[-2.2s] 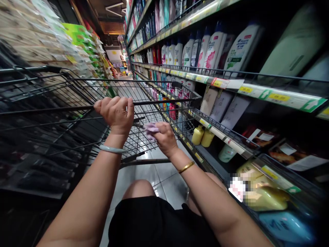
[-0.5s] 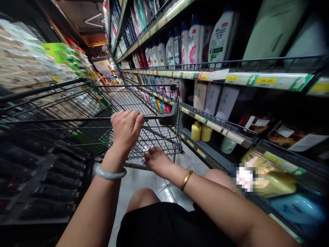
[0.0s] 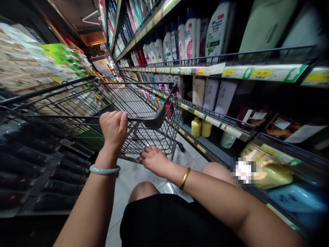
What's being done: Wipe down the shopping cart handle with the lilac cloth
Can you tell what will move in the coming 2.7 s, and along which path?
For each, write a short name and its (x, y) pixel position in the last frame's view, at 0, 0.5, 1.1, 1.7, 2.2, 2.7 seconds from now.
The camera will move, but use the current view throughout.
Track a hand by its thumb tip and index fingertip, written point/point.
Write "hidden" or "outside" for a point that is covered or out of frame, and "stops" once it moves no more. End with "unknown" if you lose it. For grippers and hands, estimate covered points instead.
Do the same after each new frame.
black wire shopping cart: (111, 118) (117, 115) (113, 116) (114, 115) (111, 117) (110, 116)
lilac cloth: (143, 152) (137, 151) (140, 163) (149, 126) (151, 113) (147, 113)
left hand: (125, 113)/(121, 125) (112, 116)/(120, 122) (133, 125)/(128, 136) (111, 132)/(110, 148) (104, 135)/(106, 151) (101, 137)/(104, 153)
right hand: (140, 161)/(142, 161) (135, 167)/(138, 167) (135, 177)/(138, 171) (147, 131)/(143, 127) (151, 120)/(146, 117) (148, 121)/(143, 115)

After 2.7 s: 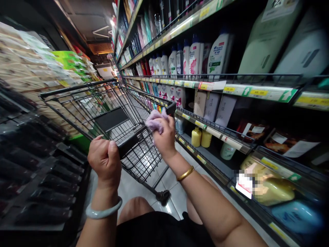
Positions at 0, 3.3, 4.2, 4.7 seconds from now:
black wire shopping cart: (122, 122) (4, 186) (6, 185) (37, 175)
lilac cloth: (155, 121) hidden hidden (157, 143)
left hand: (113, 143)/(112, 159) (56, 215)/(69, 179) (51, 223)/(75, 215) (72, 199)/(85, 199)

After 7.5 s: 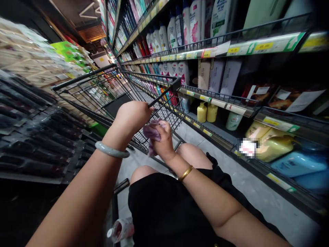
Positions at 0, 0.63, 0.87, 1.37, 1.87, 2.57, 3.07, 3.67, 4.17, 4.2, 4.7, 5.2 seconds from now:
black wire shopping cart: (126, 106) (126, 107) (129, 105) (139, 103) (138, 104) (137, 105) (132, 106) (128, 110) (125, 109) (125, 109) (120, 107) (122, 110)
lilac cloth: (152, 132) (156, 133) (150, 137) (144, 142) (144, 145) (154, 134) (156, 130) (162, 133) (153, 127) (152, 124) (160, 110) (154, 128)
left hand: (152, 109)/(144, 114) (154, 113)/(145, 118) (152, 114)/(144, 119) (147, 113)/(137, 120) unknown
right hand: (156, 133)/(152, 125) (157, 135)/(152, 130) (151, 140)/(145, 134) (148, 143)/(142, 137) (148, 149)/(141, 145) (155, 140)/(148, 135) (159, 138)/(151, 132) (163, 135)/(159, 129) (152, 130)/(151, 121) (151, 128)/(150, 119) (161, 105)/(165, 102) (155, 128)/(152, 119)

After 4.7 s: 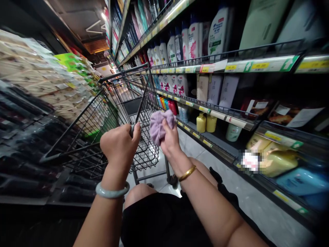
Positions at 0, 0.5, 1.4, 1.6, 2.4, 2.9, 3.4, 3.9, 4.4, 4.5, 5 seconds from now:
black wire shopping cart: (118, 123) (120, 127) (116, 130) (116, 131) (115, 134) (117, 129) (115, 126) (114, 122) stops
lilac cloth: (160, 125) (153, 142) (153, 140) (144, 138) (143, 139) (128, 147) (128, 147) (111, 137) (108, 138) (121, 132) (140, 128)
left hand: (138, 125)/(130, 139) (131, 130)/(122, 148) (123, 142)/(117, 159) (122, 143)/(116, 159) (111, 152)/(107, 167) (87, 157)/(80, 177) (95, 144)/(95, 146) (100, 141)/(98, 150) (87, 139)/(87, 151) stops
right hand: (161, 120)/(165, 116) (155, 142)/(152, 133) (151, 140)/(153, 133) (144, 142)/(144, 131) (141, 143)/(140, 131) (134, 153)/(126, 143) (132, 150)/(124, 140) (115, 141)/(106, 132) (111, 141)/(102, 136) (122, 136)/(114, 129) (140, 131)/(137, 122)

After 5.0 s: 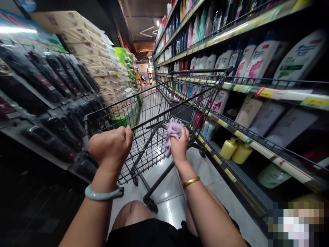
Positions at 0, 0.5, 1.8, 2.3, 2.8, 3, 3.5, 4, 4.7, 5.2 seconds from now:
black wire shopping cart: (157, 120) (159, 123) (157, 125) (147, 133) (152, 131) (157, 130) (163, 124) (162, 122) (161, 119) (159, 122)
lilac cloth: (173, 134) (166, 137) (122, 180) (142, 164) (139, 174) (146, 161) (153, 160) (158, 153) (158, 162) (160, 152)
left hand: (127, 127)/(121, 142) (124, 129)/(120, 143) (120, 134)/(118, 147) (116, 137)/(116, 147) (111, 138)/(110, 149) (109, 138)/(107, 151) (147, 127)/(141, 132) (140, 119)/(136, 132) (130, 118)/(128, 133) (124, 121)/(122, 134)
right hand: (172, 136)/(172, 126) (166, 141)/(165, 132) (126, 174)/(117, 166) (139, 169)/(134, 169) (138, 176)/(136, 177) (145, 167)/(140, 166) (152, 163)/(146, 160) (162, 157)/(154, 154) (162, 163)/(153, 159) (165, 157)/(156, 151)

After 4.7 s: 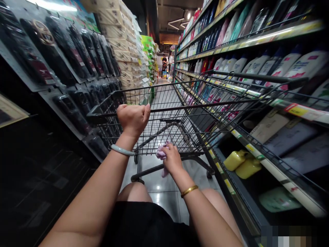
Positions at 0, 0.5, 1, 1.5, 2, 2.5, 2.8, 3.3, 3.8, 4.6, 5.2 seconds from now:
black wire shopping cart: (177, 113) (175, 115) (174, 116) (174, 117) (176, 117) (180, 121) (184, 120) (185, 119) (186, 118) (185, 113) (186, 113)
lilac cloth: (163, 154) (167, 145) (172, 134) (189, 128) (192, 125) (203, 126) (246, 126) (240, 125) (229, 126) (227, 131) (211, 137)
left hand: (149, 105)/(144, 119) (143, 106)/(138, 119) (160, 107)/(161, 109) (169, 108)/(165, 115) (164, 109)/(159, 119) (158, 110)/(158, 120) (209, 108)/(207, 107) (212, 106)/(201, 119) (207, 105)/(196, 118) (219, 104)/(211, 101) (249, 108)/(226, 112)
right hand: (166, 156)/(159, 150) (171, 150)/(163, 143) (169, 141)/(164, 136) (185, 129)/(184, 123) (195, 128)/(192, 122) (204, 127)/(202, 122) (241, 131)/(248, 119) (239, 132)/(242, 122) (229, 130)/(229, 122) (223, 134)/(222, 129) (204, 141)/(200, 138)

